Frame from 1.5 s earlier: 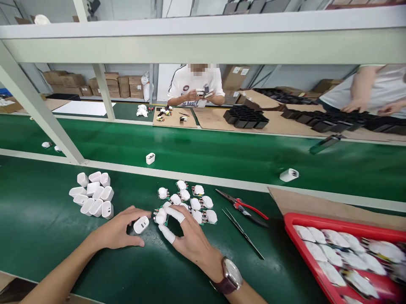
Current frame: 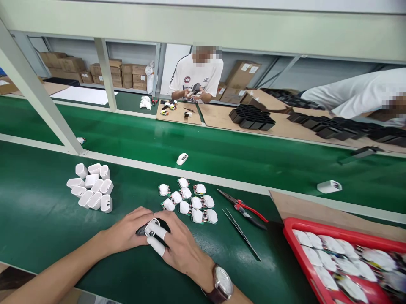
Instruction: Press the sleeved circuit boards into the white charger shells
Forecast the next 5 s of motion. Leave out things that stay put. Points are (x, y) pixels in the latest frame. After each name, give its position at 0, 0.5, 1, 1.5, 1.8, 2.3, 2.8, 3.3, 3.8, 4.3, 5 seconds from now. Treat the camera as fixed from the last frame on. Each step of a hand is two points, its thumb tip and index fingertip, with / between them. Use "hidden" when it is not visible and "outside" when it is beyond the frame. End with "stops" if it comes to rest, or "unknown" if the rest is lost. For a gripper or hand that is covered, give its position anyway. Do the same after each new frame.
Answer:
white charger shell: (152, 227) (155, 228) (167, 227) (160, 140) (176, 152) stops
white charger shell: (106, 203) (106, 203) (106, 203) (106, 203) (106, 203) (106, 203) (106, 204) (128, 211) (137, 212) (139, 217) (141, 219)
white sleeved circuit board: (168, 204) (168, 204) (168, 204) (168, 204) (168, 204) (168, 204) (168, 204) (146, 218) stops
white sleeved circuit board: hidden (97, 142) (97, 142) (97, 142) (112, 144) (132, 154) (149, 184) stops
left hand: (153, 236)/(162, 219) (152, 235)/(158, 219) (154, 230)/(155, 236) (138, 149)/(135, 147) (119, 150)/(112, 139) (136, 163)/(132, 160) (115, 206)/(112, 195) (127, 220)/(127, 222) (137, 222)/(140, 204) (140, 224)/(142, 199) (141, 226)/(146, 204)
right hand: (153, 235)/(149, 226) (158, 232)/(155, 221) (177, 219)/(171, 213) (185, 220)/(175, 220) (187, 225)/(174, 222) (191, 214)/(179, 209) (166, 212)/(163, 207) (157, 232)/(149, 225) (158, 231)/(152, 224) (158, 226)/(150, 213) (158, 230)/(150, 227)

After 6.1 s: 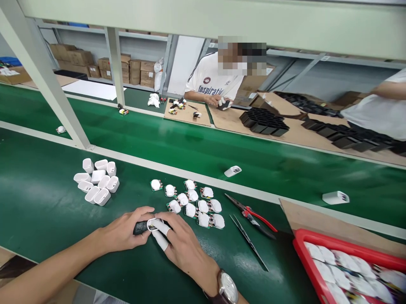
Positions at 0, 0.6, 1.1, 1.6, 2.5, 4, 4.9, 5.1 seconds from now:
white charger shell: (154, 225) (164, 228) (140, 144) (259, 175) stops
white charger shell: (112, 183) (112, 183) (112, 183) (114, 182) (139, 214) (151, 223) stops
white sleeved circuit board: (156, 184) (156, 184) (156, 184) (149, 185) (151, 219) (153, 224) hidden hidden
white sleeved circuit board: hidden hidden hidden hidden (101, 140) (101, 140) (147, 150) (160, 178)
left hand: (146, 232)/(154, 210) (152, 232)/(156, 238) (141, 143)/(137, 143) (119, 190)/(113, 194) (142, 234)/(146, 200) (147, 231)/(154, 210) (156, 155)/(157, 153) (161, 179)/(170, 175)
right hand: (159, 233)/(151, 223) (176, 224)/(169, 215) (186, 217)/(176, 209) (156, 198)/(149, 193) (160, 234)/(154, 227) (159, 232)/(154, 230) (152, 233)/(153, 228) (153, 232)/(153, 230)

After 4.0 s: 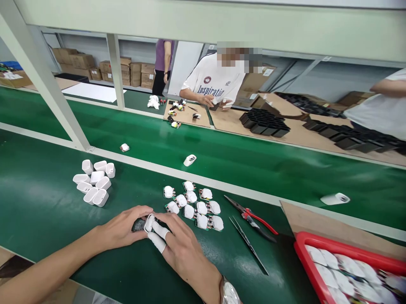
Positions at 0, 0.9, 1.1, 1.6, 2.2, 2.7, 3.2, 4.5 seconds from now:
white charger shell: (149, 223) (154, 227) (156, 226) (164, 237) (160, 230) (156, 226) (154, 225) (173, 236)
white sleeved circuit board: (150, 224) hidden hidden (159, 232) (157, 228) (156, 227) (156, 227) hidden
white sleeved circuit board: (124, 147) (146, 150) (159, 179) (155, 191) stops
metal tweezers: (249, 245) (249, 245) (249, 245) (249, 245) (203, 233) (170, 226) (164, 226) hidden
left hand: (145, 231)/(153, 210) (155, 156)/(156, 154) (159, 180)/(169, 175) (151, 245)/(158, 226) (156, 231)/(160, 220) (154, 232)/(160, 213) (154, 234)/(160, 213) (154, 225)/(154, 228)
right hand: (157, 232)/(151, 230) (150, 233)/(151, 229) (150, 232)/(151, 230) (183, 227)/(183, 213) (220, 250)/(208, 234) (188, 242)/(175, 242) (176, 233)/(171, 242) (229, 228)/(222, 219)

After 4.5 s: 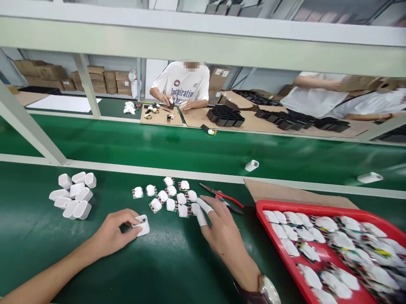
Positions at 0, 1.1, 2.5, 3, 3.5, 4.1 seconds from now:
white charger shell: (142, 225) (209, 164) stops
white charger shell: (90, 180) (104, 180) (135, 219) (138, 219) (139, 224) (144, 217)
white sleeved circuit board: (138, 193) (136, 218) (144, 220) stops
left hand: (137, 224)/(137, 227) (107, 185)/(104, 190) (137, 226)/(143, 201) (138, 230)/(143, 202) (135, 230)/(142, 200) (137, 225)/(143, 224)
right hand: (203, 211)/(196, 205) (143, 222)/(143, 222) (157, 228)/(144, 213) (144, 231)/(137, 223) (144, 228)/(136, 225) (154, 227)/(150, 206)

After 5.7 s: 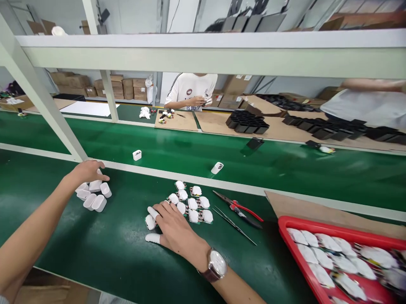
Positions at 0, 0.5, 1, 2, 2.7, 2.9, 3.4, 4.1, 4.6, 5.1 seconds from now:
white charger shell: (97, 173) (127, 192) (136, 206) (147, 217) (149, 220) (149, 221) (149, 227) (152, 226) (151, 223) (149, 221)
white sleeved circuit board: (150, 221) (153, 228) (154, 232) (155, 221) (153, 222) (151, 220) (152, 223) (153, 227) (153, 224) (150, 221)
white sleeved circuit board: hidden hidden (118, 156) (118, 156) (118, 156) (118, 156) (118, 156) (149, 191) stops
left hand: (109, 177)/(105, 170) (134, 186)/(134, 184) (138, 220)/(142, 193) (145, 223)/(153, 201) (147, 224)/(155, 204) (147, 227)/(155, 203) (137, 192)/(147, 179) (149, 199)/(153, 190) (145, 231)/(153, 229) (146, 225)/(150, 227)
right hand: (148, 233)/(154, 223) (150, 238)/(154, 223) (172, 244)/(154, 231) (160, 228)/(155, 212) (158, 227)/(155, 220) (156, 232)/(153, 215) (152, 232)/(147, 222) (151, 235)/(152, 224) (174, 225)/(169, 210) (239, 234)/(232, 221)

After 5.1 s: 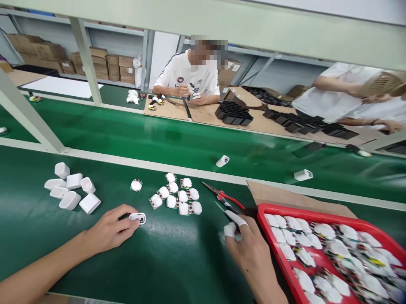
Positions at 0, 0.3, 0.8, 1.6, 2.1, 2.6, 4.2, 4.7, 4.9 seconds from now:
white charger shell: (138, 218) (132, 226) (127, 225) (130, 224) (127, 224) (130, 222) (112, 153) stops
white sleeved circuit board: hidden hidden hidden hidden hidden hidden hidden (126, 171) (122, 187)
metal tweezers: (225, 213) (152, 222) (151, 218) (151, 221) (148, 223) (148, 223) hidden hidden hidden
left hand: (135, 223)/(139, 225) (136, 232)/(139, 211) (140, 239)/(143, 208) (140, 239)/(144, 209) (139, 235)/(145, 204) (137, 232)/(145, 204) (104, 142)/(103, 136) (127, 175)/(131, 163) (124, 191)/(128, 177)
right hand: (226, 224)/(220, 211) (176, 239)/(163, 240) (169, 236)/(160, 245) (168, 236)/(159, 244) (165, 229)/(158, 238) (156, 233)/(157, 242) unknown

